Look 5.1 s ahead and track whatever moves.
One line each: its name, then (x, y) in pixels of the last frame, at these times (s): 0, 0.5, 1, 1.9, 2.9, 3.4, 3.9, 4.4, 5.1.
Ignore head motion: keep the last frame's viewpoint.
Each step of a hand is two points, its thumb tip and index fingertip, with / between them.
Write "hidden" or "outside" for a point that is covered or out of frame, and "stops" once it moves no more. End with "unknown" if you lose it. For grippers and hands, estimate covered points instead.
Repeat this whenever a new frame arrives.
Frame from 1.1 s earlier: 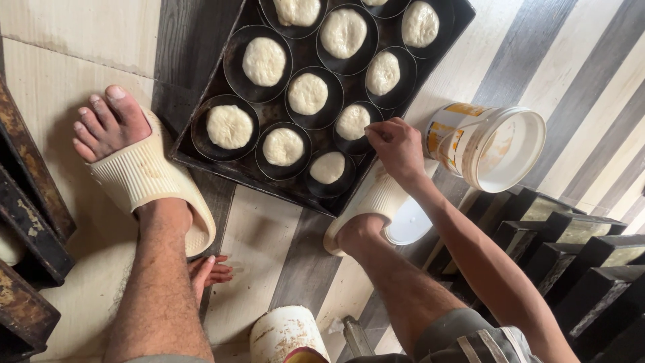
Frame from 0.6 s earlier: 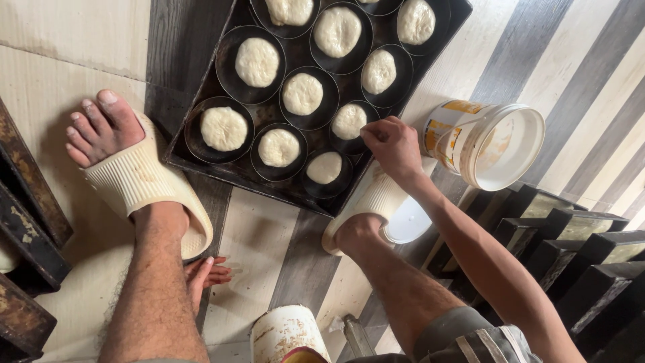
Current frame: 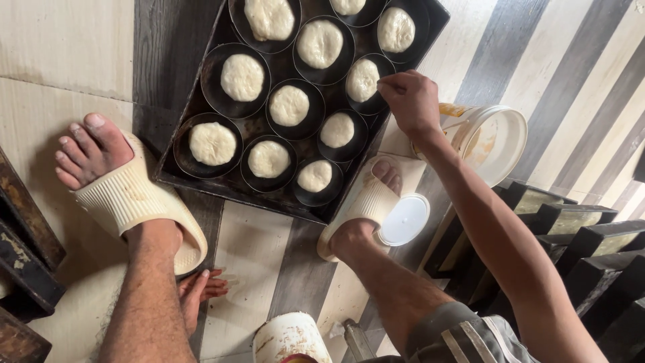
left hand: (117, 139)/(91, 130) (111, 133)/(89, 132) (117, 134)/(91, 118) (111, 114)/(91, 117) (118, 111)/(100, 111) (115, 112)/(100, 112) (118, 121)/(98, 127) (118, 118)/(96, 120) (125, 135)/(99, 116)
right hand: (382, 86)/(383, 79) (388, 75)/(387, 69) (387, 74)/(387, 68) (417, 29)/(417, 27) (353, 23)/(353, 20) (345, 36)/(348, 34) (506, 94)/(507, 96) (471, 148)/(472, 142) (323, 113)/(320, 106)

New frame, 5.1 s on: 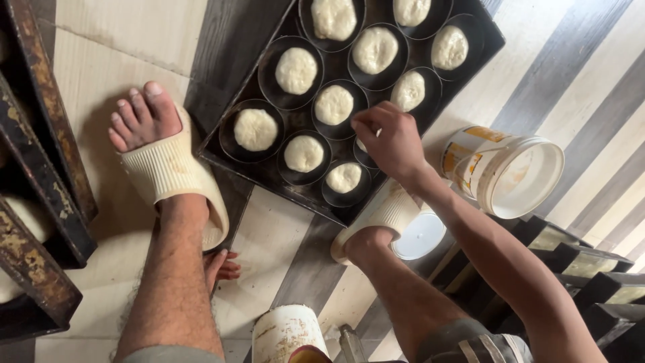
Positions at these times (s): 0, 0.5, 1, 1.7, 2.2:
left hand: (160, 109)/(141, 85) (164, 108)/(146, 85) (171, 112)/(150, 93) (172, 114)/(150, 94) (175, 112)/(155, 93)
right hand: (359, 126)/(357, 119) (344, 105)/(346, 100) (320, 147)/(320, 141) (318, 159)/(321, 155) (324, 161)/(328, 156)

